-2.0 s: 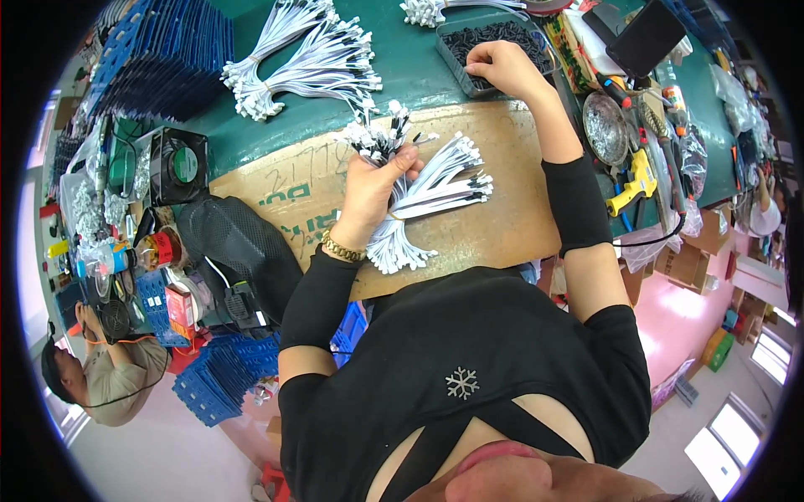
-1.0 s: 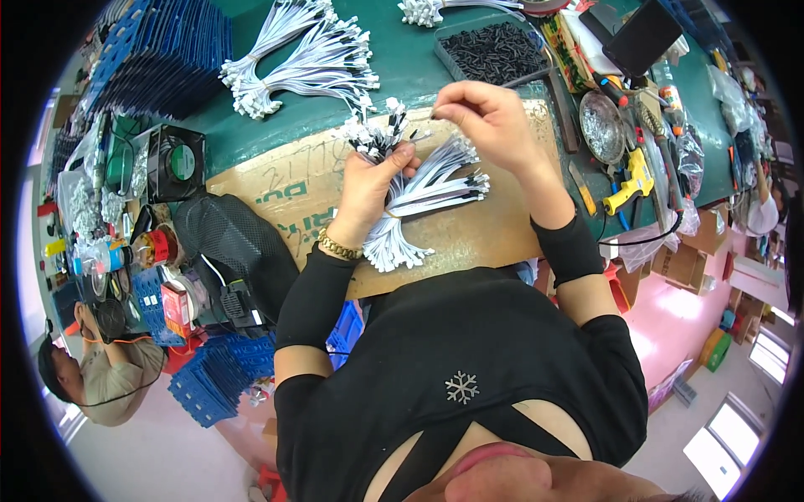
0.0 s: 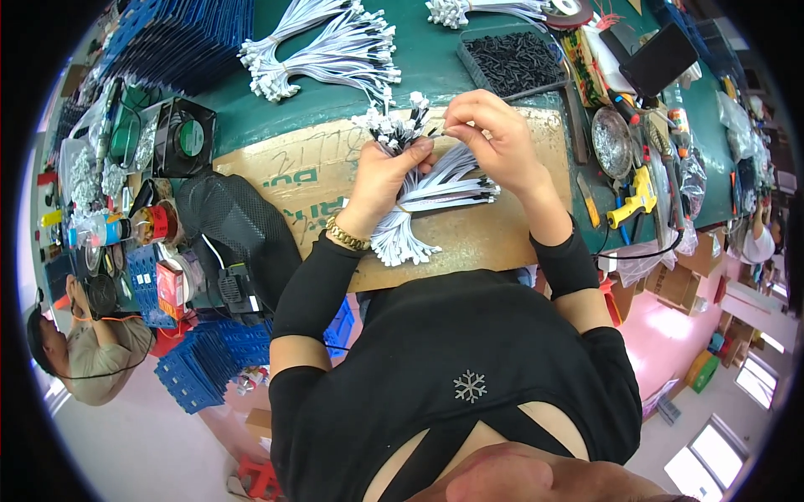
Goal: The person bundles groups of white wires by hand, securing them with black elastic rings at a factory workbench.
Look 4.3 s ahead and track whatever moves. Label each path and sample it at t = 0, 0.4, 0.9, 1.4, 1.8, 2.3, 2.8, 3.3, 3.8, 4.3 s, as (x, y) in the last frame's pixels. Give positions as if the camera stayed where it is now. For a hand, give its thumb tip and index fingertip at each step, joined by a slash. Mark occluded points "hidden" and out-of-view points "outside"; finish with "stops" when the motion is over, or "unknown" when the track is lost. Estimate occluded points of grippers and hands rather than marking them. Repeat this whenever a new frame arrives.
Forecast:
left hand: (427, 144)/(429, 142) (431, 143)/(431, 144) (433, 146)/(433, 145) (438, 153)/(435, 149) (439, 154)/(434, 151) (441, 155)/(440, 146) (440, 159)/(438, 150) (436, 156)/(437, 140) stops
right hand: (454, 128)/(453, 124) (452, 131)/(454, 128) (447, 138)/(443, 123) (441, 150)/(438, 143) (452, 137)/(451, 129) (444, 139)/(441, 132) (472, 138)/(467, 131) (443, 118)/(447, 119) (497, 72)/(500, 64) (496, 73)/(488, 66)

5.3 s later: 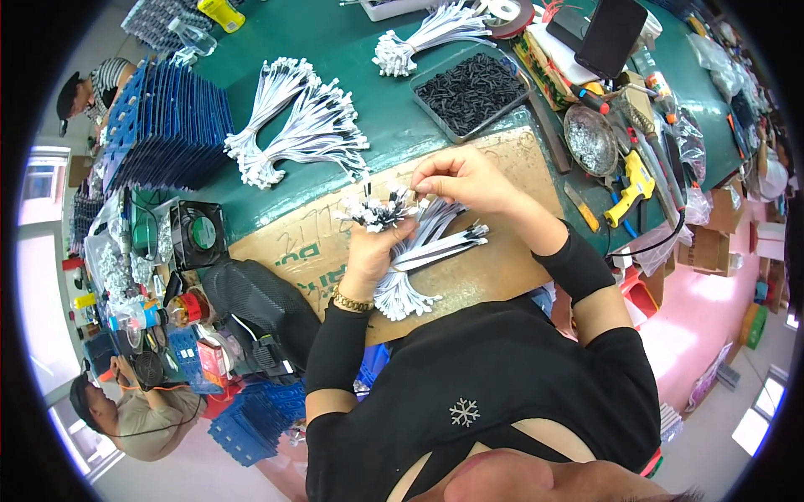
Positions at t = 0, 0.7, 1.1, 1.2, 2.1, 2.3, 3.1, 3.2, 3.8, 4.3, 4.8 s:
left hand: (410, 225)/(403, 209) (408, 226)/(400, 211) (410, 228)/(402, 211) (411, 229)/(403, 211) (408, 220)/(402, 207) (407, 223)/(400, 208) (411, 221)/(407, 203) (410, 221)/(407, 203) (419, 229)/(414, 202) (426, 232)/(414, 197) (430, 234)/(397, 169)
right hand: (419, 186)/(412, 186) (418, 199)/(412, 197) (429, 217)/(420, 212) (428, 223)/(419, 219) (453, 109)/(453, 104) (450, 134)/(446, 126) (427, 206)/(424, 201) (428, 209)/(424, 202) (424, 217)/(419, 206) (434, 214)/(431, 207) (436, 213)/(429, 203)

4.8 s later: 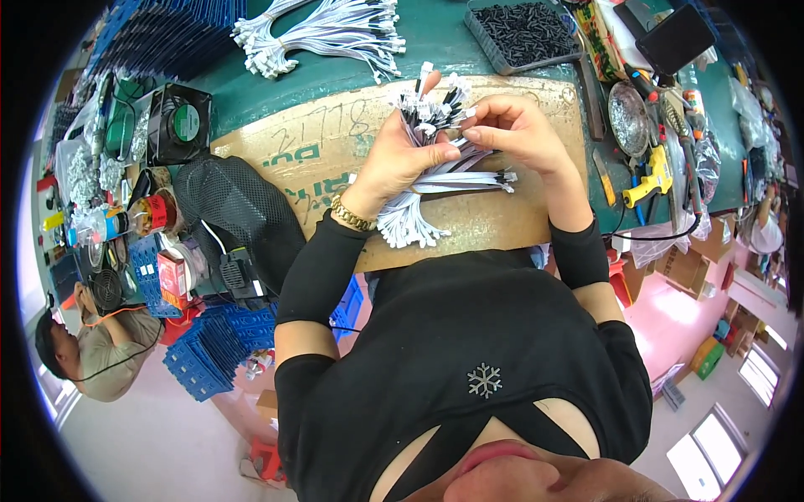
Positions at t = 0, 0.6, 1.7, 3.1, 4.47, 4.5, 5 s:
left hand: (462, 154)/(436, 80) (457, 153)/(436, 90) (441, 133)/(437, 122) (441, 133)/(437, 116) (441, 134)/(436, 123) (440, 135)/(437, 124) (445, 136)/(443, 124)
right hand: (470, 135)/(463, 123) (465, 145)/(457, 136) (472, 115)/(469, 89) (500, 46)/(503, 40) (478, 108)/(469, 98) (478, 108)/(469, 97) (474, 106)/(460, 97)

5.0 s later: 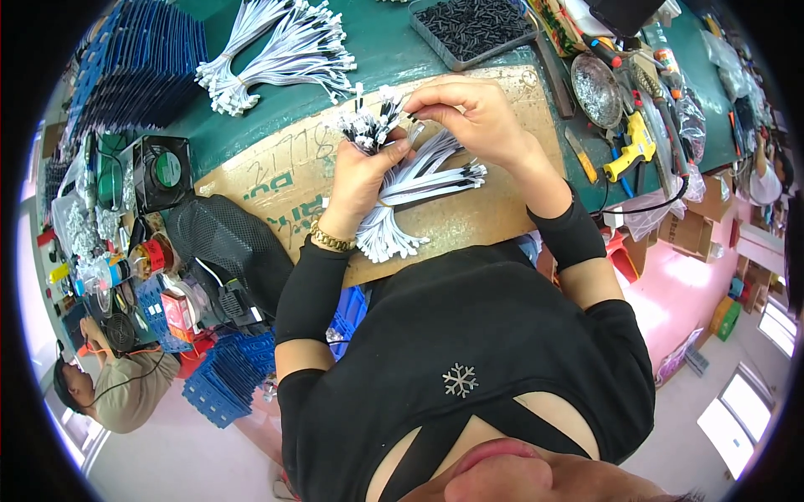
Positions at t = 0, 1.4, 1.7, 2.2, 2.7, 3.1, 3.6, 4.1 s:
left hand: (405, 143)/(403, 132) (407, 144)/(403, 127) (407, 143)/(404, 132) (406, 140)/(407, 135) (406, 141)/(406, 133) (415, 148)/(408, 140) (423, 155)/(413, 146) (422, 157)/(411, 152)
right hand: (426, 109)/(410, 103) (420, 113)/(409, 103) (424, 117)/(412, 110) (424, 107)/(414, 102) (421, 115)/(413, 106) (423, 129)/(418, 119) (428, 146)/(425, 140) (435, 141)/(429, 134)

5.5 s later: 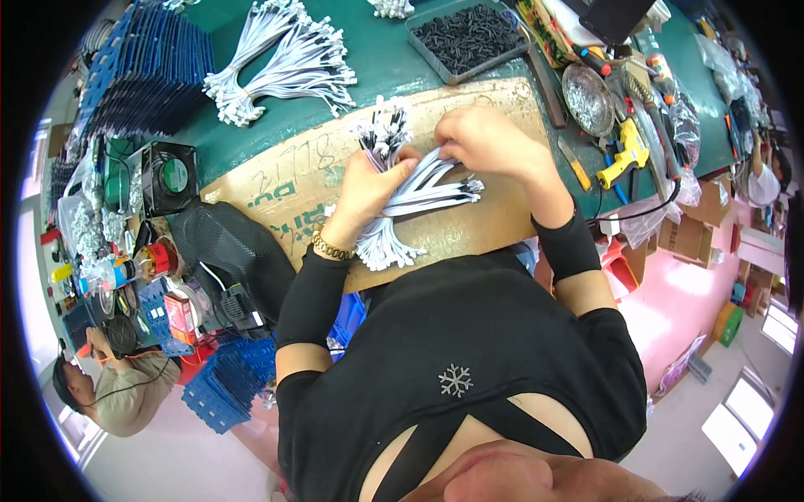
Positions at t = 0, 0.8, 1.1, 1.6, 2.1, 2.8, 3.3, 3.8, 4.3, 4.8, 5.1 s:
bundle of white wires: (387, 198) (389, 200) (388, 202) (390, 202) (387, 201) (387, 200) (390, 200) (384, 226) (379, 185) (363, 191) (365, 193)
left hand: (414, 165)/(415, 161) (422, 172)/(420, 157) (418, 170)/(416, 166) (420, 166)/(414, 165) (420, 166)/(413, 165) (419, 165)/(414, 163) (417, 161)/(411, 159) (427, 181)/(418, 120) (338, 132)/(330, 106) (363, 187)/(374, 107) (358, 181)/(371, 108)
right hand: (448, 153)/(449, 144) (440, 150)/(441, 140) (479, 176)/(483, 168) (451, 216)/(444, 188) (446, 216)/(446, 192) (451, 200)/(449, 192) (456, 206)/(455, 199) (380, 194)/(385, 182) (324, 210)/(319, 192) (367, 280)/(344, 260) (470, 187)/(473, 144)

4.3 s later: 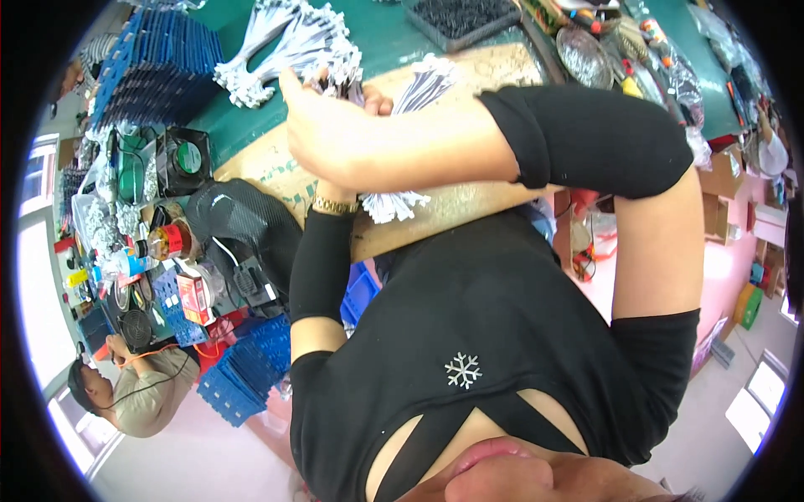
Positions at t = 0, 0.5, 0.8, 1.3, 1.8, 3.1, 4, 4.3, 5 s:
bundle of white wires: (388, 144) (371, 143) (374, 149) (376, 145) (374, 140) (372, 129) (376, 140) (371, 133) (360, 137)
left hand: (347, 99)/(338, 78) (371, 140)/(379, 72) (366, 137)/(377, 73) (375, 124)/(374, 93) (376, 108)/(366, 89) (392, 117)/(363, 79) (394, 137)/(384, 119) (382, 131)/(393, 115) (355, 124)/(374, 124)
right hand: (334, 164)/(330, 149) (377, 228)/(354, 208) (472, 124)/(469, 79) (425, 106)/(419, 58) (401, 94)/(397, 54) (448, 152)/(424, 142) (448, 168)/(427, 162) (445, 151)/(424, 149) (453, 136)/(438, 115)

